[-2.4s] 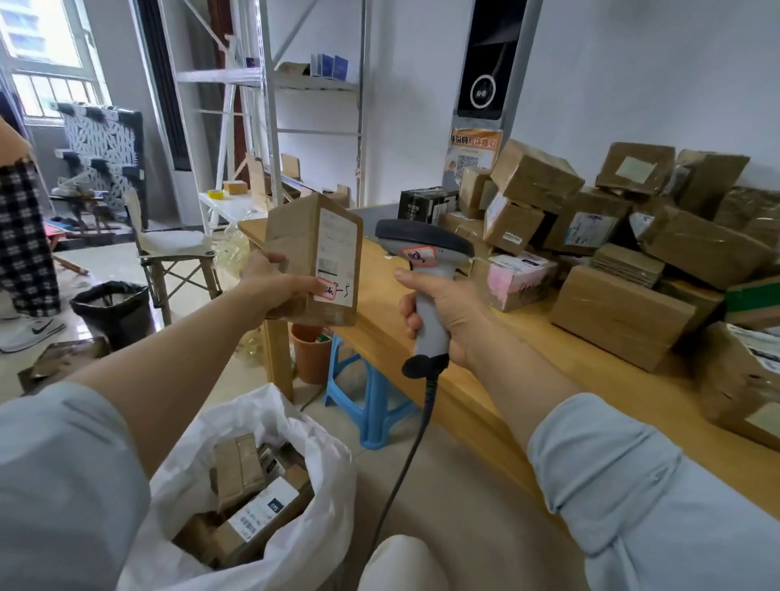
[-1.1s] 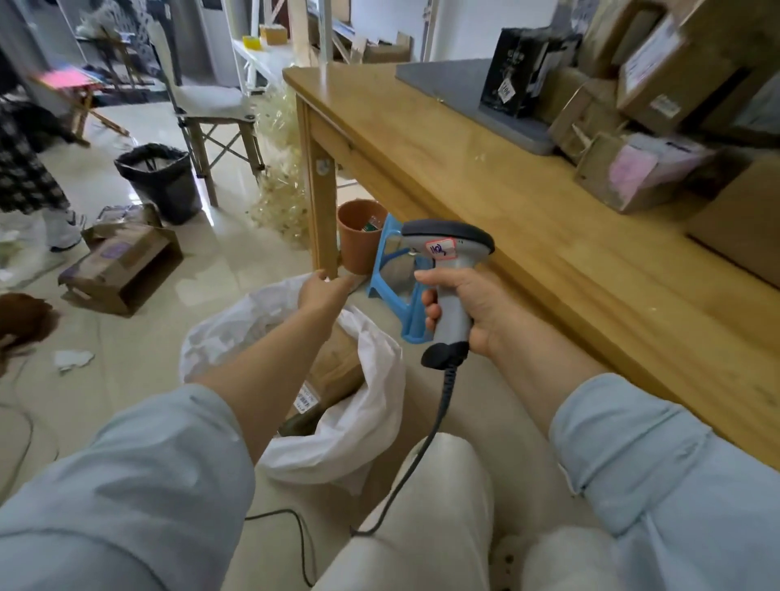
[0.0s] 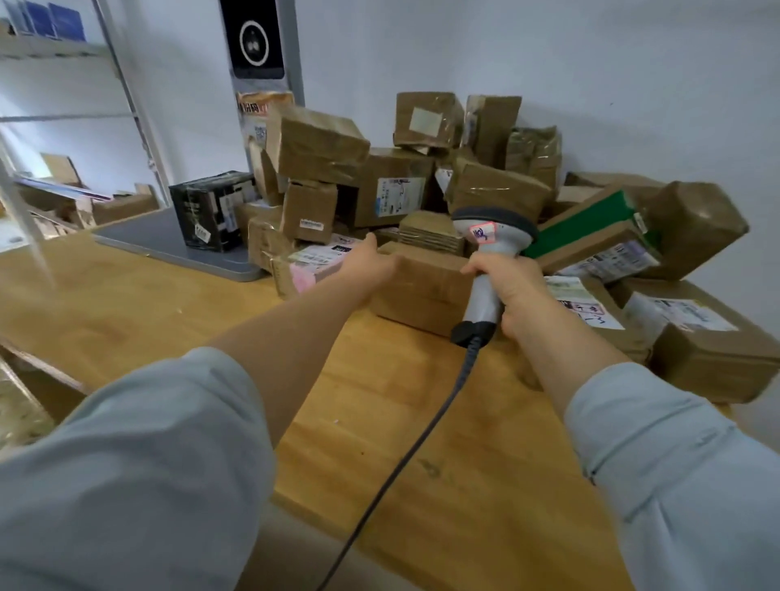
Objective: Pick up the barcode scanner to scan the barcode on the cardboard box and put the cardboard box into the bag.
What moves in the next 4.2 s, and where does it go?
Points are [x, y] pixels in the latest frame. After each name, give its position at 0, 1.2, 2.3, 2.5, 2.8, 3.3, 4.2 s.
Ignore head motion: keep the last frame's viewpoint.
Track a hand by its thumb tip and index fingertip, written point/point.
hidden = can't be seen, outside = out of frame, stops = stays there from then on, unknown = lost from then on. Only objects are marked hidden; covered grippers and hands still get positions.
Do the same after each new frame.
gray and black barcode scanner: [491, 258] [427, 355] [69, 434] outside outside outside outside
flat cardboard box with white label: [420, 289] [338, 348] [30, 337] outside outside outside outside
left hand: [399, 251]/[369, 230] [259, 347]/[237, 350] outside outside outside outside outside
right hand: [457, 266]/[481, 265] [388, 381]/[395, 356] [44, 502]/[53, 473] outside outside outside outside

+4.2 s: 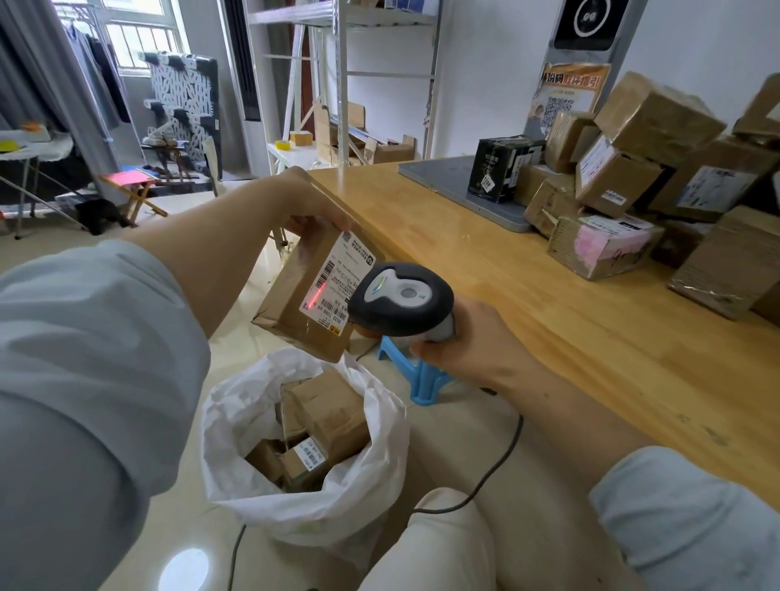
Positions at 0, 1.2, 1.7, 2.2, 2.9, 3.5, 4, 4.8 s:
gray and black barcode scanner: [407, 310] [382, 361] [493, 320] [700, 283] [714, 294] [652, 309] [620, 303] [555, 254]
flat cardboard box with white label: [319, 288] [274, 401] hidden hidden hidden hidden hidden [279, 384]
small cardboard box with pink patch: [604, 245] [604, 245] [604, 245] [604, 245] [587, 259] [550, 301] [525, 272] [436, 211]
left hand: [353, 228]/[325, 205] [303, 393]/[284, 384] [432, 295]/[417, 265] [595, 255]/[559, 229] [601, 266]/[551, 225] [554, 265]/[526, 270] [540, 248]/[507, 243] [484, 139]/[445, 142]
right hand: [409, 341]/[408, 302] [365, 383]/[372, 373] [461, 315]/[462, 330] [658, 263]/[659, 280] [667, 285]/[675, 290] [602, 292]/[609, 298] [573, 294]/[574, 298] [527, 290]/[541, 265]

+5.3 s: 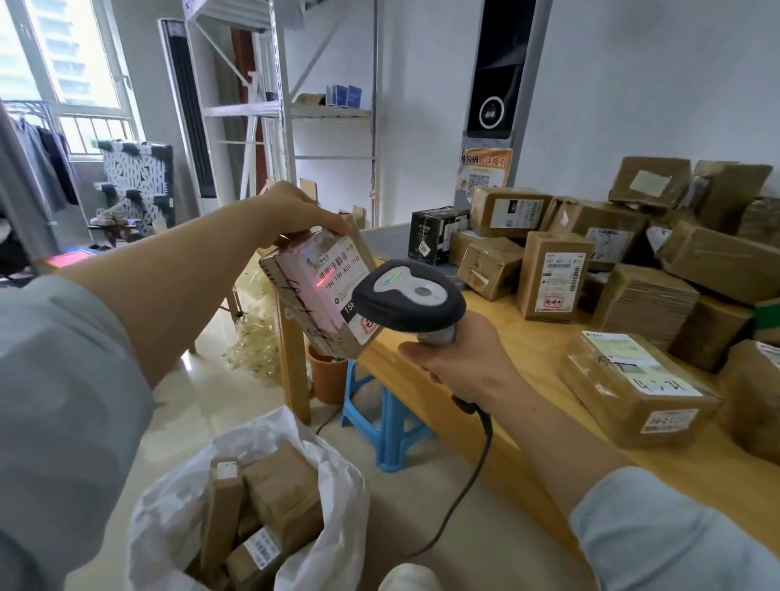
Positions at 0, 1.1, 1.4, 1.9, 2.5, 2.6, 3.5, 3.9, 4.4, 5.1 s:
gray and black barcode scanner: [417, 311] [337, 395] [316, 425] [325, 431] [336, 432] [339, 432] [409, 396] [619, 378] [735, 398] [638, 365]
small cardboard box with pink patch: [324, 288] [205, 461] [205, 519] [257, 515] [253, 512] [258, 511] hidden hidden hidden hidden
taped cardboard box marked 4-2-21: [636, 388] [636, 388] [636, 388] [636, 388] [636, 388] [636, 388] [636, 388] [636, 388] [598, 379] [532, 319]
left hand: [352, 233]/[321, 233] [237, 426]/[196, 450] [227, 463]/[184, 496] [253, 492]/[241, 499] [266, 528]/[222, 472] [271, 520]/[227, 468] [356, 389]/[341, 364] [544, 343]/[523, 325] [600, 349]/[584, 361] [529, 333]/[509, 328]
right hand: [398, 345]/[407, 319] [312, 417]/[320, 414] [296, 444]/[303, 439] [304, 448]/[312, 444] [313, 446]/[322, 445] [317, 447]/[326, 446] [379, 393]/[383, 413] [575, 384]/[578, 388] [687, 377]/[695, 388] [600, 343]/[607, 352]

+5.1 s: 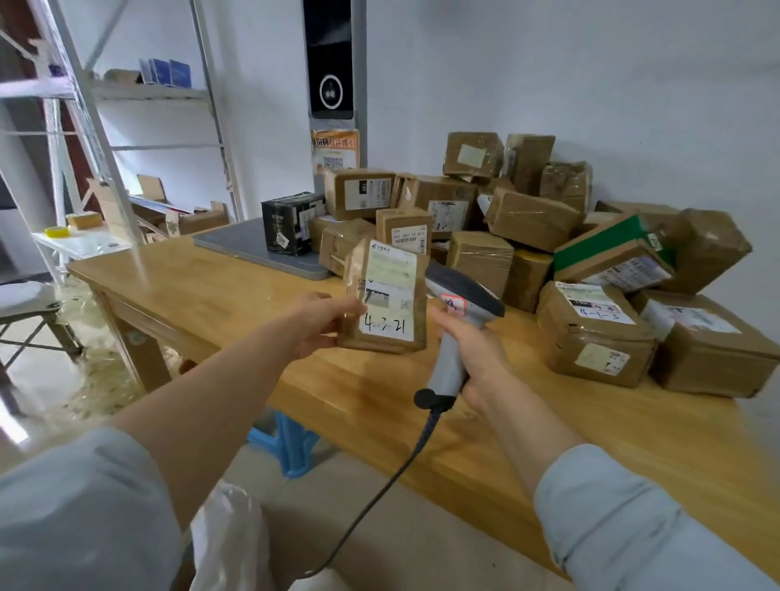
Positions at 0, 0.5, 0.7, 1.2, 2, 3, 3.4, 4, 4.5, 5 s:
gray and black barcode scanner: [457, 323] [341, 297] [315, 295] [263, 302] [218, 469] [211, 463] [146, 499] [142, 509] [178, 447] [172, 481]
white woven bag: [225, 542] [225, 542] [225, 542] [225, 542] [225, 542] [52, 565] [6, 582] outside [15, 571] outside
taped cardboard box marked 4-2-21: [385, 295] [278, 279] [250, 279] [206, 288] [74, 497] [141, 525] [125, 534] stops
left hand: [367, 312]/[352, 309] [256, 307]/[249, 295] [226, 307]/[219, 297] [179, 318]/[171, 312] [52, 480]/[32, 510] [125, 494]/[108, 517] [23, 529]/[34, 553] outside outside outside
right hand: [424, 310]/[433, 316] [302, 300]/[313, 316] [274, 297]/[288, 312] [222, 305]/[239, 323] [188, 500]/[207, 485] [184, 482]/[212, 474] [135, 527]/[140, 514] [124, 531]/[139, 527] [173, 474]/[188, 463] [165, 511]/[178, 496]

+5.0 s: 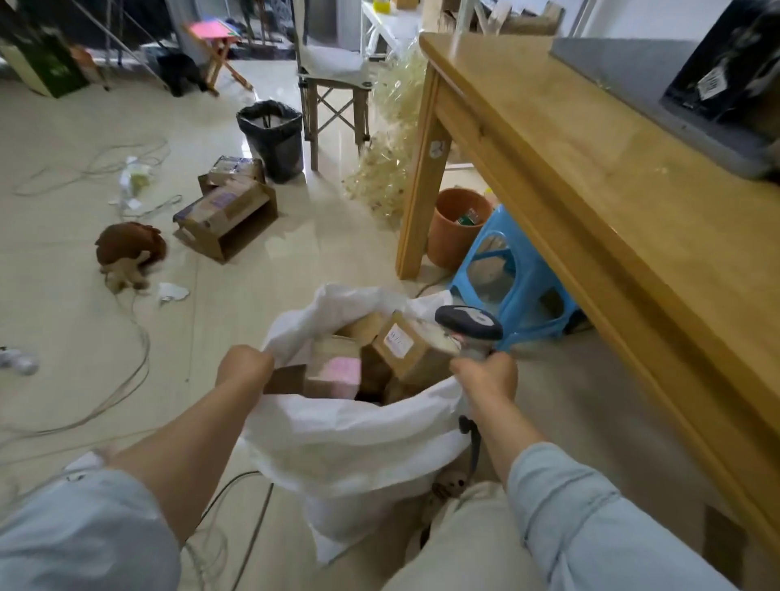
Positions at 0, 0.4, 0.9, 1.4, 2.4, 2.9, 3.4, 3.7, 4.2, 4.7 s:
gray and black barcode scanner: [470, 335] [503, 241] [492, 290] [465, 346] [528, 358] [509, 336] [464, 348] [449, 352] [462, 326] [449, 331]
white woven bag: [363, 408] [365, 367] [371, 396] [358, 420] [432, 392] [404, 393] [361, 391] [359, 391] [362, 373] [353, 373]
left hand: [265, 354]/[254, 370] [262, 270]/[269, 287] [257, 327]/[250, 334] [238, 381]/[229, 378] [445, 301]/[446, 294] [395, 258]/[390, 230] [255, 369]/[236, 364] [233, 357]/[200, 358] [281, 328]/[271, 337] [262, 334]/[251, 340]
right hand: [457, 360]/[469, 352] [475, 276]/[489, 260] [481, 313]/[493, 307] [457, 375]/[466, 363] [511, 381]/[524, 366] [498, 362]/[506, 361] [451, 377]/[462, 365] [435, 371]/[456, 370] [467, 347]/[476, 342] [465, 349]/[470, 342]

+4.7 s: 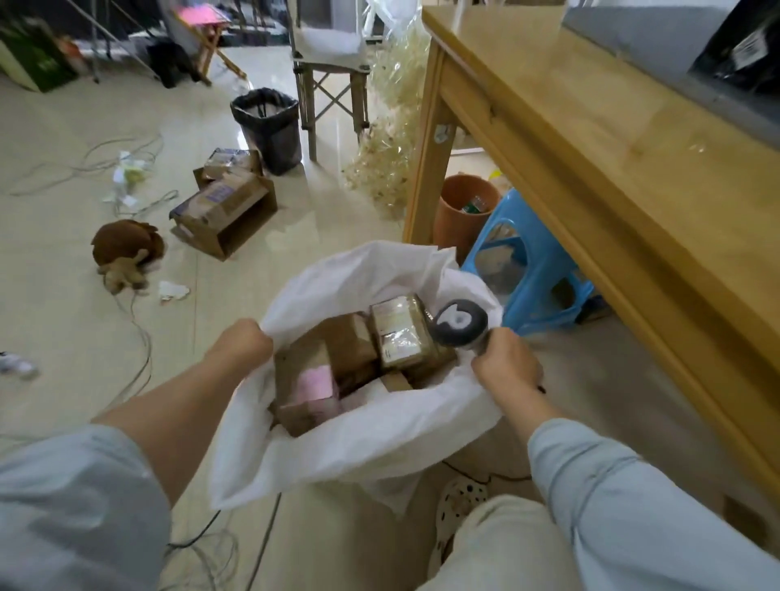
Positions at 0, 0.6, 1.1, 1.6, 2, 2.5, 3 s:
gray and black barcode scanner: [463, 329] [465, 329] [472, 342] [666, 330] outside [535, 402] [518, 382]
white woven bag: [363, 378] [363, 388] [363, 401] [392, 461] [392, 461] [319, 479] [310, 434]
left hand: [265, 337]/[253, 343] [235, 343]/[233, 350] [288, 332]/[259, 311] [534, 262]/[523, 205] outside [387, 382]/[352, 345] [341, 337]/[335, 341]
right hand: [481, 348]/[487, 340] [483, 346]/[490, 338] [467, 363]/[491, 352] [593, 346]/[615, 355] outside [502, 430]/[521, 427] [492, 395]/[515, 383]

